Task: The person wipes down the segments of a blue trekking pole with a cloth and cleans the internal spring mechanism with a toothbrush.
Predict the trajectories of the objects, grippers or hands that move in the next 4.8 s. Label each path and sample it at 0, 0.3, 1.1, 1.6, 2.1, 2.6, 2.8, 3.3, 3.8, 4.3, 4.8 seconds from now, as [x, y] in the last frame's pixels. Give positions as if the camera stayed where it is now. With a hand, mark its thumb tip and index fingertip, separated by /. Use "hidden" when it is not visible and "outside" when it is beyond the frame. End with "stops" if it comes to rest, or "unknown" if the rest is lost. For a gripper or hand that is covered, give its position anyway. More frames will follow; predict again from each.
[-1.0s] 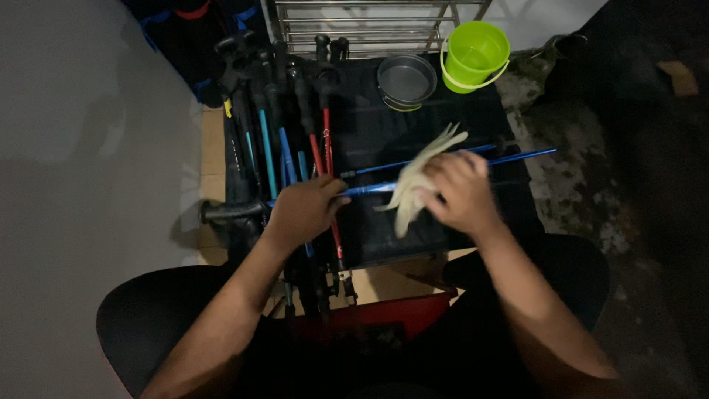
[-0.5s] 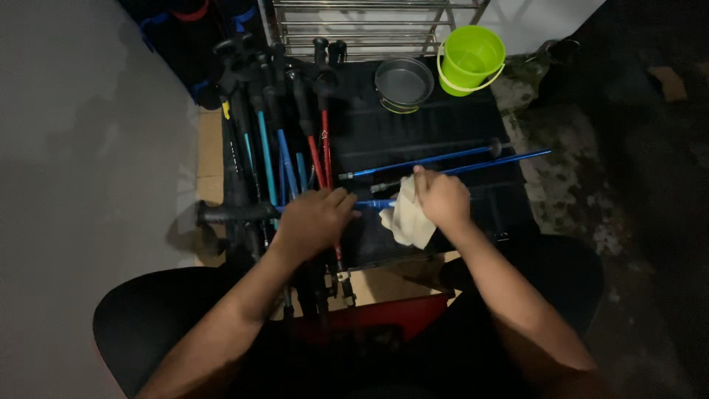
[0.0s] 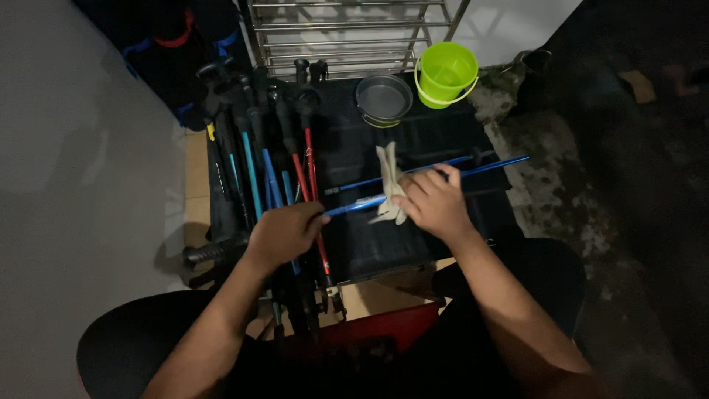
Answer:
blue trekking pole section with black handle: [328, 214] [332, 217] [325, 213] [319, 202] [312, 209] [323, 201] [315, 197] [320, 204] [314, 199] stops
beige wiping cloth: [391, 186] [400, 222] [406, 201] [466, 161] [420, 190] [454, 182] [447, 178] [434, 179] [434, 187] [435, 180] [430, 191]
left hand: [326, 219]/[322, 217] [329, 226]/[326, 216] [323, 221]/[319, 210] [311, 214]/[310, 199] [314, 221]/[307, 211] [319, 214]/[311, 208] [309, 210]/[302, 206] [318, 218]/[309, 215] [316, 211]/[309, 207] [313, 210]/[305, 204] [310, 208]/[304, 202]
right hand: [395, 194]/[403, 184] [405, 177]/[413, 191] [420, 168]/[423, 188] [502, 146]/[482, 141] [432, 170]/[431, 166] [476, 155]/[464, 160] [465, 163]/[461, 158] [436, 169]/[440, 160] [459, 155]/[456, 151] [438, 170]/[451, 153] [439, 162]/[439, 158]

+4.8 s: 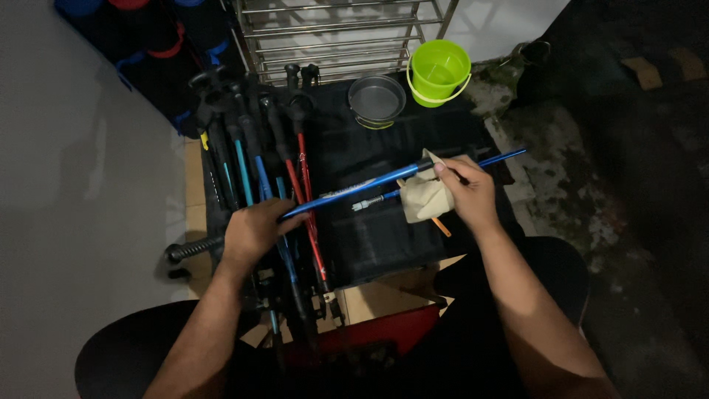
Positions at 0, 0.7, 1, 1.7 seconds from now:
beige wiping cloth: [424, 195] [411, 202] [409, 207] [431, 195]
left hand: [303, 217]/[297, 211] [303, 222]/[295, 215] [311, 223]/[303, 220] [321, 223]/[311, 223]
right hand: [432, 166]/[432, 162] [418, 175]/[425, 159] [418, 177]/[422, 170] [447, 159]/[455, 162]

